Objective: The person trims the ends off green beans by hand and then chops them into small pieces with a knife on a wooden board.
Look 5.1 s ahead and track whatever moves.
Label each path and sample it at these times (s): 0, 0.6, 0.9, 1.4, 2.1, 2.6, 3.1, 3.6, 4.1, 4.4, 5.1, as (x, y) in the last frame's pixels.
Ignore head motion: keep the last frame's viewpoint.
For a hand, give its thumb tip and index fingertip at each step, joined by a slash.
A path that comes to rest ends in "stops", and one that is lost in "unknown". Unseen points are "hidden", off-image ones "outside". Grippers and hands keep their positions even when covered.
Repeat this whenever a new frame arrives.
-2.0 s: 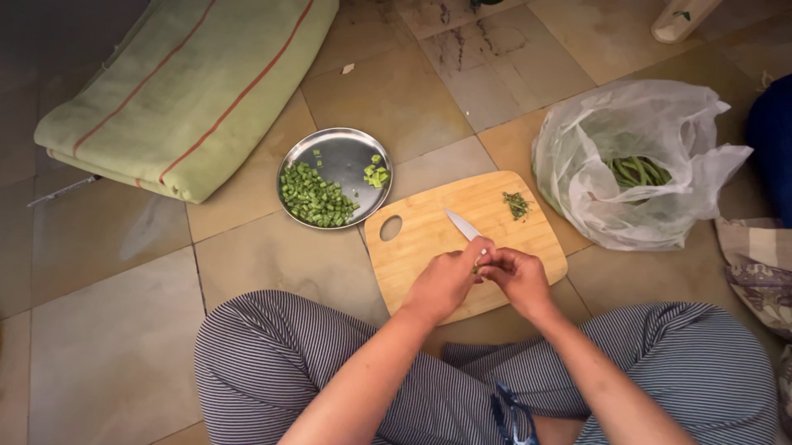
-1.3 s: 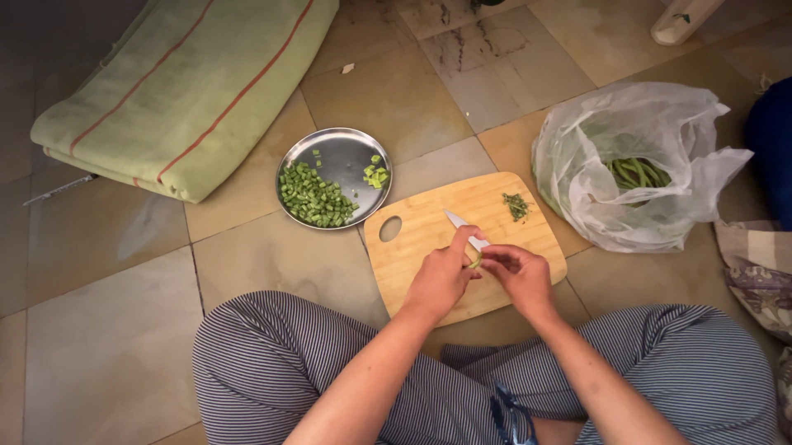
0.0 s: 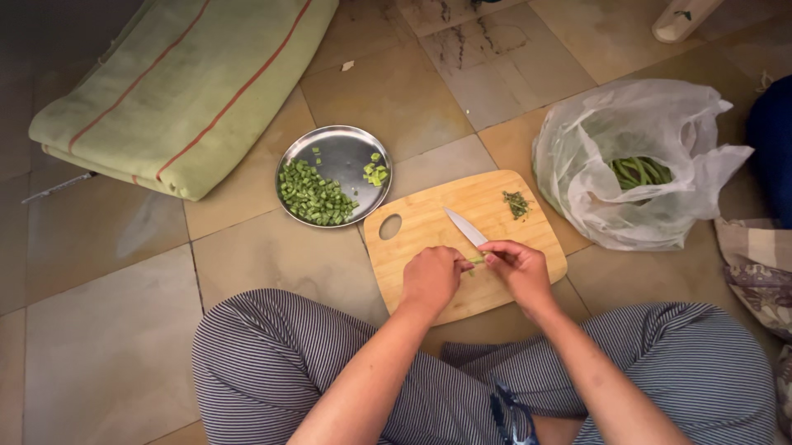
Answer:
left hand: (468, 264)/(463, 265) (460, 271)/(457, 270) (459, 262)/(452, 267) (457, 266)/(453, 268) (460, 270)/(461, 272) (462, 273)/(466, 267) (464, 266)/(463, 267) (460, 270)/(465, 268) (457, 271)/(464, 266) stops
right hand: (487, 260)/(481, 248) (528, 241)/(526, 236) (492, 260)/(492, 253) (486, 257)/(478, 254) (481, 269)/(476, 256) (481, 262)/(482, 248) (491, 250)/(492, 243) (487, 262)/(484, 248) (483, 261)/(479, 251) (491, 254)/(490, 244) (500, 262)/(487, 248)

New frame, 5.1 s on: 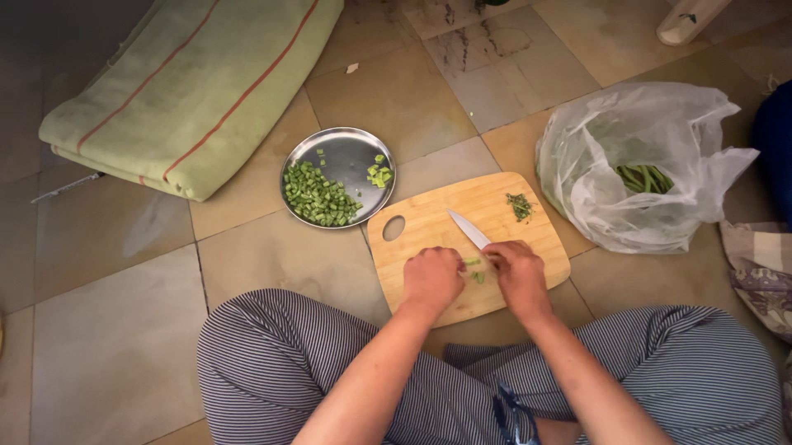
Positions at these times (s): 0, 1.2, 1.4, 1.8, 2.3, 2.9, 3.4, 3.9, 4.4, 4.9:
green bean: (470, 262) (463, 245) (469, 238) (470, 245) (468, 248) (456, 246) (452, 250) (463, 248) (468, 252) (476, 261)
left hand: (454, 274)/(459, 270) (463, 245)/(444, 218) (463, 248)/(461, 230) (463, 254)/(465, 242) (465, 261)/(463, 249) (464, 252)/(449, 241) (457, 250)/(458, 246) (472, 253)/(470, 245) (468, 260)/(460, 241) (464, 271)/(468, 250)
right hand: (499, 261)/(487, 248) (480, 263)/(480, 257) (476, 265)/(477, 259) (478, 263)/(479, 258) (546, 230)/(550, 229) (560, 241)/(560, 230) (540, 238)/(546, 219) (493, 257)/(487, 253) (487, 266)/(476, 253) (489, 265)/(482, 256)

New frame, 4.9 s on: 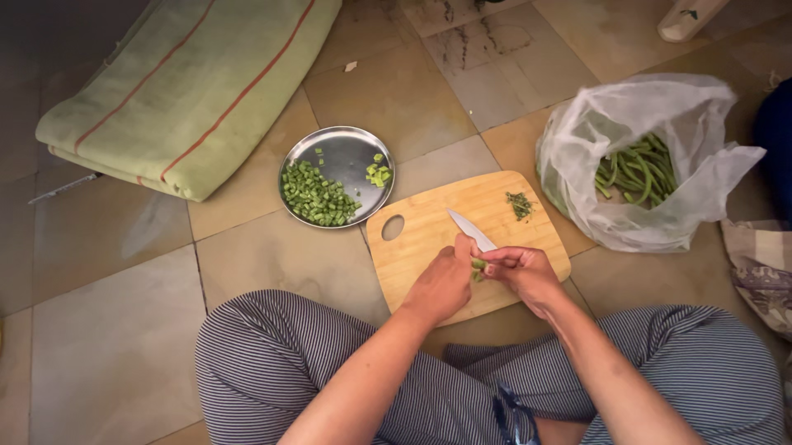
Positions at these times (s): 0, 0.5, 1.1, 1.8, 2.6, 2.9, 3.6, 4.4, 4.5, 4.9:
green bean: (476, 263) (477, 262) (476, 256) (476, 252) (477, 250) (470, 246) (472, 252) stops
left hand: (464, 273)/(469, 252) (459, 277)/(469, 253) (464, 277)/(467, 246) (471, 263)/(466, 245) (470, 261)/(460, 241) (463, 253)/(454, 246) (465, 257)/(459, 251) (462, 274)/(460, 248) stops
right hand: (490, 267)/(483, 258) (487, 269)/(477, 257) (484, 263)/(478, 250) (486, 254)/(485, 244) (485, 254)/(479, 245) (497, 245)/(490, 239) (490, 251)/(480, 248) (487, 254)/(471, 251) stops

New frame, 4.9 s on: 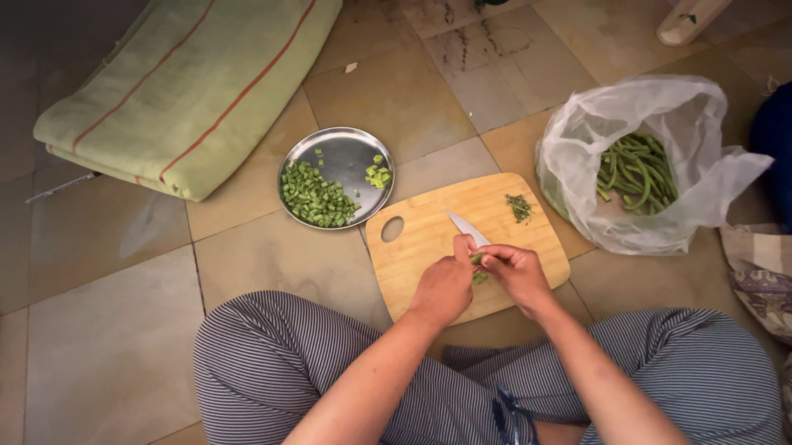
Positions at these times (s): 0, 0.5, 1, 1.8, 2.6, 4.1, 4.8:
left hand: (464, 278)/(466, 249) (462, 259)/(454, 252) (471, 267)/(472, 257) (468, 271)/(479, 260) (463, 275)/(462, 266) (464, 254)/(459, 255) (456, 247)/(452, 253)
right hand: (486, 260)/(477, 252) (484, 258)/(481, 241) (500, 247)/(498, 241) (486, 261)/(483, 246) (487, 256)/(486, 246) (481, 264)/(480, 258) (476, 266)/(476, 254)

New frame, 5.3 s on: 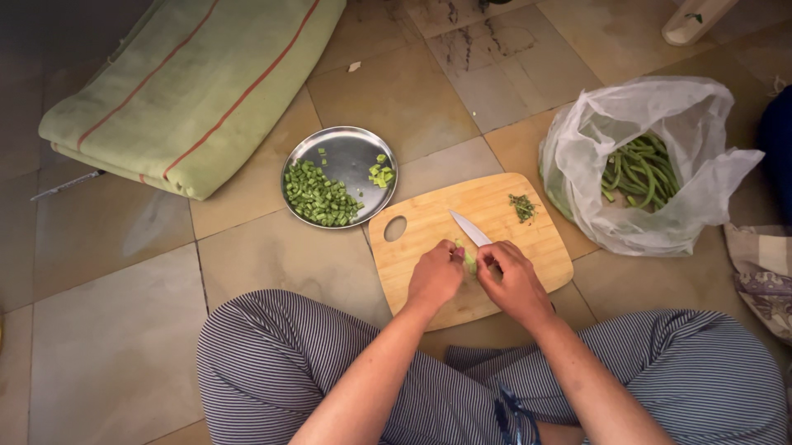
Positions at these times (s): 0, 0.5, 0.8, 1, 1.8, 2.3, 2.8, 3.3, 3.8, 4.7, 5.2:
left hand: (460, 250)/(455, 253) (472, 261)/(466, 261) (470, 252)/(462, 252) (469, 250)/(461, 249) (467, 253)/(455, 250) (470, 259)/(457, 263) (463, 266)/(459, 264) (471, 255)/(466, 260) (467, 262)/(460, 265) (469, 273)/(469, 270) (472, 263)/(466, 264)
right hand: (481, 265)/(482, 257) (527, 232)/(529, 234) (506, 245)/(511, 232) (485, 256)/(483, 252) (493, 255)/(483, 253) (488, 263)/(473, 250) (491, 264)/(480, 253) (495, 259)/(485, 244) (490, 263)/(481, 251) (489, 262)/(486, 252) (494, 250)/(496, 245)

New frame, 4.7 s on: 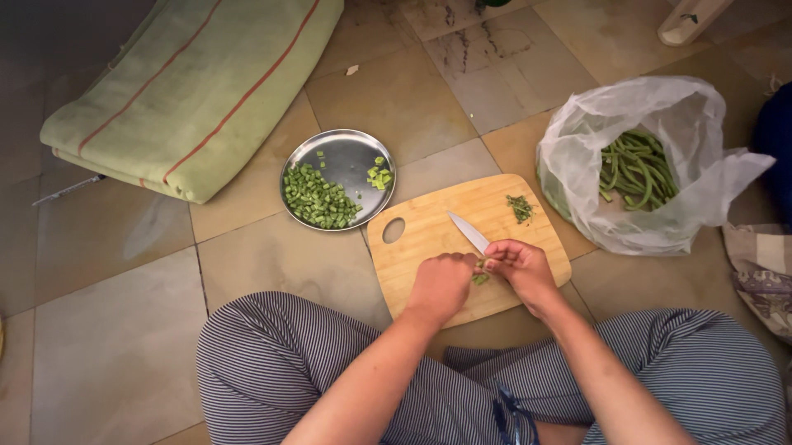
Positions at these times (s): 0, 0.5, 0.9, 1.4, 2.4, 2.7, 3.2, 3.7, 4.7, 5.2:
left hand: (468, 274)/(469, 271) (472, 263)/(465, 264) (468, 267)/(469, 266) (472, 258)/(468, 260) (463, 259)/(466, 261) (461, 268)/(456, 268) (457, 273)/(460, 265) (454, 276)/(463, 263) (468, 269)/(471, 262) (464, 270)/(468, 267)

